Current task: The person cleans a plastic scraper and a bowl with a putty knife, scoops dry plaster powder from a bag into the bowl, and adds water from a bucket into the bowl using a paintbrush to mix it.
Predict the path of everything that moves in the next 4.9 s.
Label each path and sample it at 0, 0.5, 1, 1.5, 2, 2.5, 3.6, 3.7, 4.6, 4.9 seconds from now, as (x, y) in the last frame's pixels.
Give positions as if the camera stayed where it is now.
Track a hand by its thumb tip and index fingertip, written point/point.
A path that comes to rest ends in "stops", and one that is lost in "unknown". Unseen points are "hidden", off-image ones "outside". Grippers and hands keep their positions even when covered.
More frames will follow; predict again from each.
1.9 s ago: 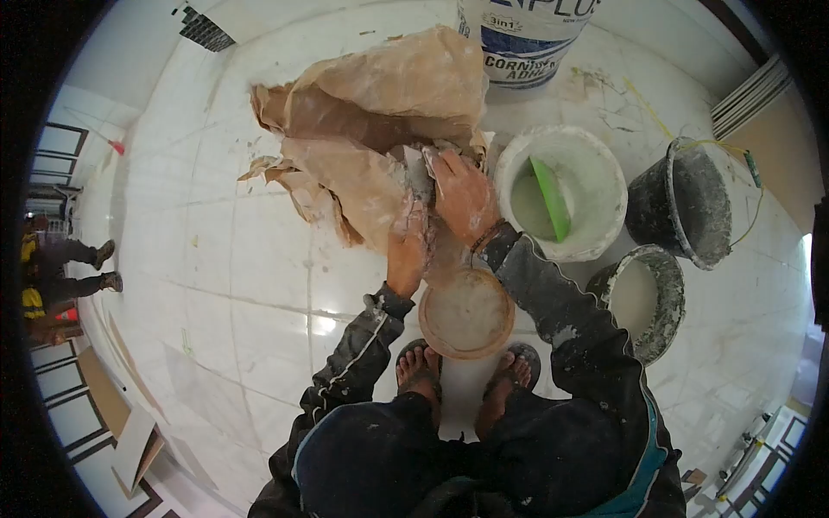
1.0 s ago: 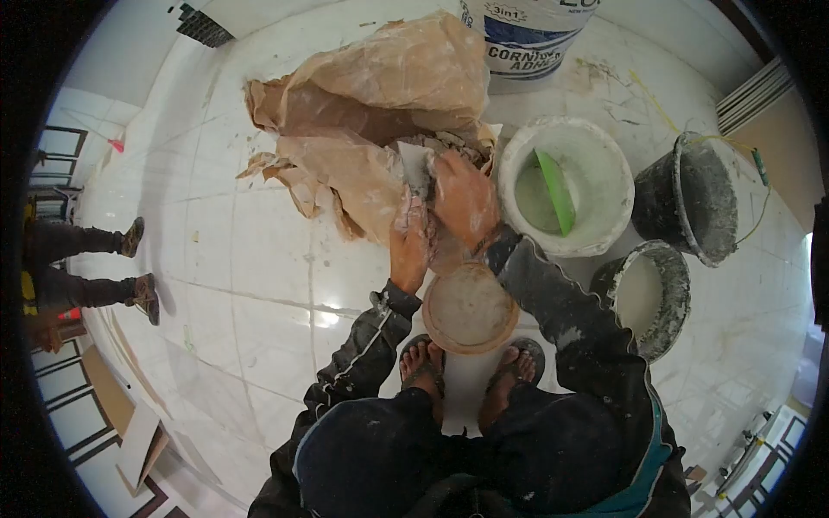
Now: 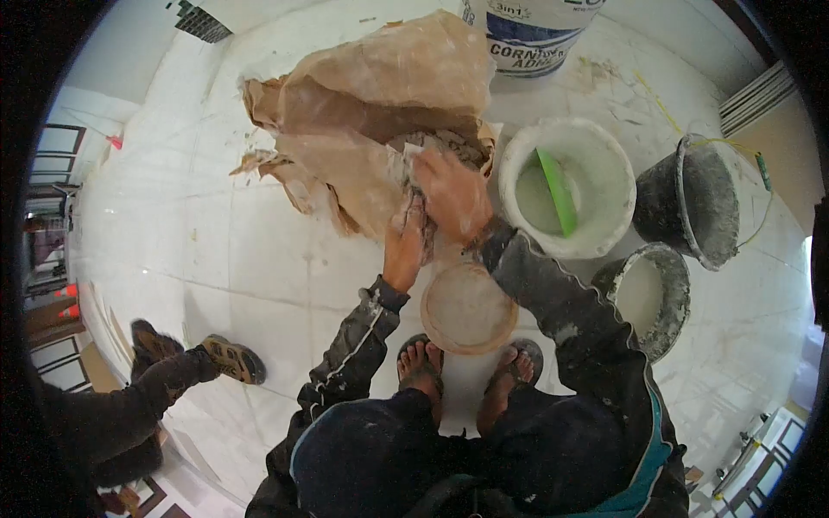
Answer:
small plaster-covered scraper: (416, 164) (423, 152) (432, 159) (407, 165) (420, 173) (421, 179) (420, 174) (439, 152) (446, 136) (483, 141)
left hand: (419, 201)/(423, 186) (417, 202)/(429, 196) (412, 200)/(425, 194) (413, 201)/(424, 196) (411, 196)/(415, 182) (405, 182)/(420, 202) (411, 192)/(422, 211) (416, 193)/(427, 211) (421, 192)/(428, 205) (424, 186)/(413, 172)
right hand: (424, 187)/(417, 162) (431, 181)/(424, 160) (441, 183)/(437, 161) (423, 177)/(418, 158) (439, 185)/(427, 164) (443, 194)/(431, 165) (434, 191)/(426, 165) (447, 177)/(441, 153) (456, 158)/(446, 131) (478, 157)/(479, 124)

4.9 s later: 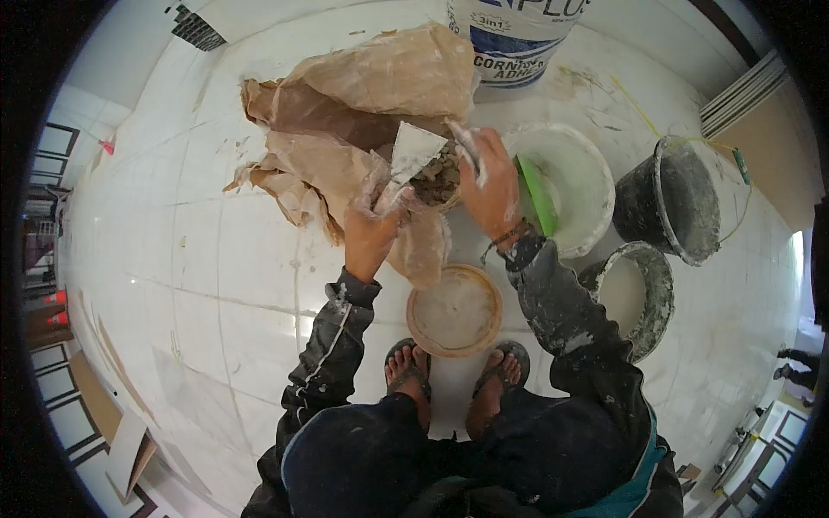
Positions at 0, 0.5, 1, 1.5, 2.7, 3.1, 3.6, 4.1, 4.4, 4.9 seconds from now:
metal putty knife: (402, 172) (405, 175) (410, 175) (413, 182) (396, 181) (379, 181) (522, 204) (641, 299) (641, 318) (635, 309)
small plaster-covered scraper: (464, 146) (417, 179) (412, 172) (409, 156) (445, 168) (427, 165) (653, 293) hidden hidden hidden
paintbrush with orange-red handle: hidden hidden hidden hidden hidden (604, 331) (604, 331) (661, 337) (651, 356) (644, 344)
left hand: (409, 189)/(399, 176) (413, 201)/(400, 179) (418, 203)/(406, 178) (426, 208)/(408, 184) (403, 207)/(396, 194) (383, 216)/(369, 202) (503, 227)/(493, 214) (630, 308)/(618, 306) (632, 327)/(622, 327) (627, 318)/(617, 319)
right hand: (460, 161)/(460, 130) (436, 191)/(423, 161) (429, 188)/(418, 156) (431, 171)/(421, 144) (454, 178)/(445, 151) (445, 209)/(439, 182) (646, 300)/(647, 284) (645, 339)/(655, 323) (635, 368)/(651, 348) (627, 356)/(645, 338)

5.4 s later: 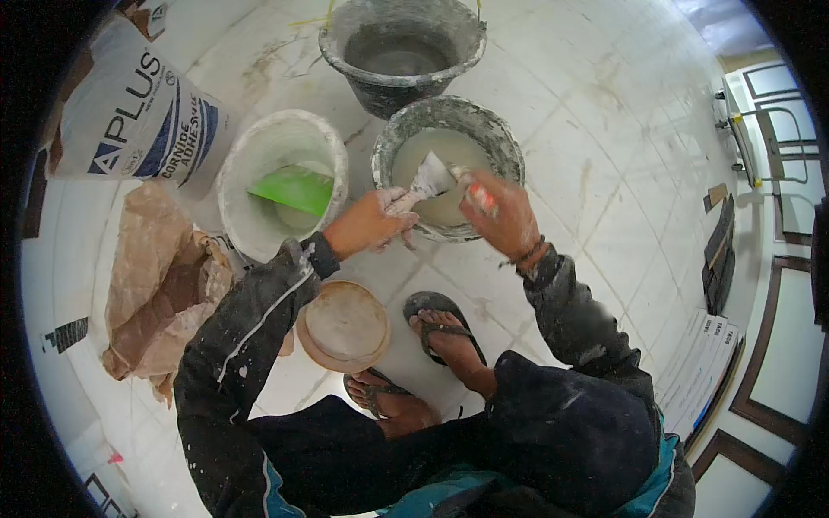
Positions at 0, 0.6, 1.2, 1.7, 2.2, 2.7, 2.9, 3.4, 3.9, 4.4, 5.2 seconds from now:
metal putty knife: (421, 189) (415, 186) (417, 193) (411, 186) (411, 194) (408, 200) (412, 204) (263, 174) (292, 189) stops
paintbrush with orange-red handle: (473, 189) (488, 202) (451, 202) (474, 185) (451, 204) (435, 222) (473, 182) (477, 198) (475, 198) (480, 190) (559, 168)
orange plastic bowl: (343, 326) (343, 326) (343, 326) (343, 326) (343, 326) (343, 326) (343, 326) (343, 326) (343, 326) (346, 328) (418, 136)
left hand: (417, 218)/(415, 207) (402, 193)/(404, 206) (403, 191)/(410, 219) (398, 189)/(405, 215) (398, 188)/(400, 220) (395, 223)/(400, 194) (380, 231)/(392, 202) (244, 178)/(244, 182) (283, 194)/(270, 180) (326, 308)/(325, 286) (389, 120)/(381, 99)
right hand: (466, 205)/(464, 178) (477, 221)/(480, 188) (447, 222)/(444, 196) (466, 194)/(469, 178) (447, 219)/(444, 200) (447, 230)/(444, 203) (461, 197)/(465, 173) (469, 208)/(475, 185) (467, 208)/(472, 184) (474, 199)/(476, 178) (561, 167)/(558, 157)

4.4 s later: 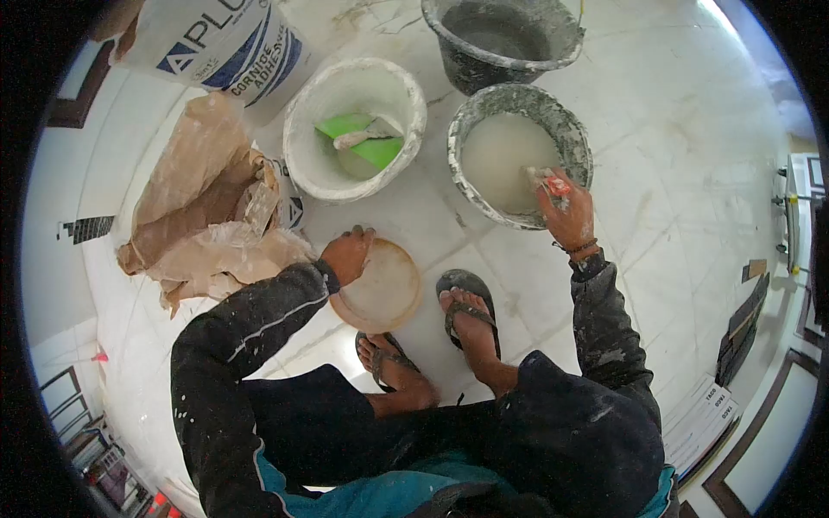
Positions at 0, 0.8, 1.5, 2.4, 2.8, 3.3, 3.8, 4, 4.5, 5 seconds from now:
paintbrush with orange-red handle: (549, 183) (625, 180) (626, 177) (534, 144) (532, 90) (582, 117) (521, 121) (516, 143) (528, 151) (567, 112)
orange plastic bowl: (376, 285) (520, 112) (522, 143) (517, 131) (521, 133) (526, 135) (522, 134) (520, 135) (526, 138) (530, 138)
left hand: (363, 259)/(368, 237) (486, 86)/(480, 66) (498, 107)/(494, 112) (464, 79)/(478, 84) (465, 80)/(478, 84) (472, 86)/(480, 85) (461, 82)/(477, 81) (454, 81)/(471, 83) (474, 82)/(483, 82) (475, 90)/(478, 84)
right hand: (540, 190)/(547, 171) (632, 182)/(630, 172) (630, 181)/(630, 169) (534, 158)/(528, 133) (527, 103)/(530, 83) (588, 112)/(588, 112) (514, 132)/(518, 114) (516, 162)/(512, 136) (533, 168)/(526, 139) (568, 127)/(569, 106)

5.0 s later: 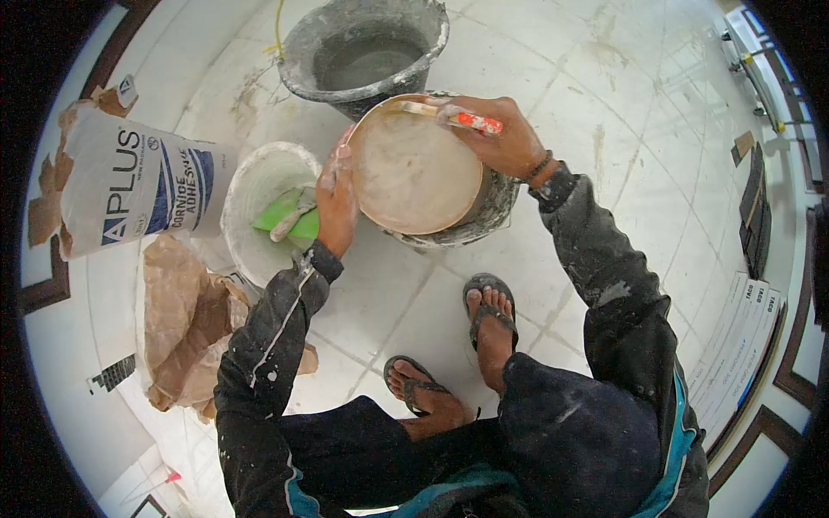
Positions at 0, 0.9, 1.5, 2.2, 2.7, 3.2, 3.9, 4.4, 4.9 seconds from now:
paintbrush with orange-red handle: (443, 114) (436, 178) (437, 99) (402, 163) (432, 118) (419, 194) (440, 142) (440, 188) (448, 111)
orange plastic bowl: (416, 164) (403, 159) (409, 160) (399, 155) (411, 159) stops
left hand: (342, 147)/(352, 131) (330, 153)/(332, 143) (335, 154)/(343, 136) (322, 161)/(332, 146) (337, 152)/(349, 133) (333, 152)/(346, 134) (336, 154)/(342, 136) (332, 156)/(341, 137) (329, 153)/(341, 136)
right hand: (451, 130)/(442, 107) (433, 192)/(438, 174) (440, 110)/(436, 93) (407, 182)/(396, 152) (430, 131)/(421, 109) (424, 213)/(402, 191) (452, 163)/(436, 146) (445, 208)/(430, 188) (451, 130)/(445, 115)

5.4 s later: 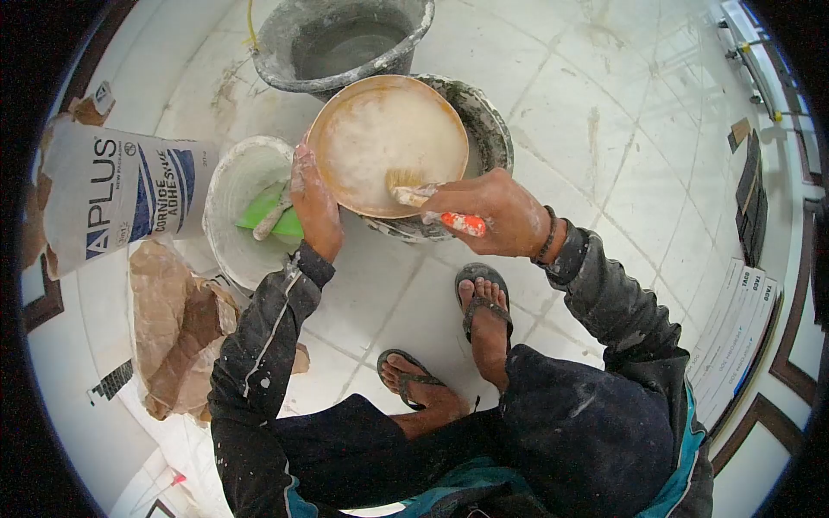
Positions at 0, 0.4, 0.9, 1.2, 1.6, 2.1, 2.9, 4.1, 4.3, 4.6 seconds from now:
paintbrush with orange-red handle: (433, 203) (376, 144) (443, 105) (469, 147) (412, 128) (433, 143) (441, 109) (433, 130) (428, 163) (376, 155)
right hand: (452, 219)/(426, 201) (378, 167)/(369, 139) (447, 117)/(439, 97) (475, 160)/(460, 138) (414, 141)/(409, 112) (435, 157)/(422, 126) (451, 117)/(431, 92) (440, 142)/(430, 128) (430, 183)/(416, 162) (377, 165)/(370, 130)

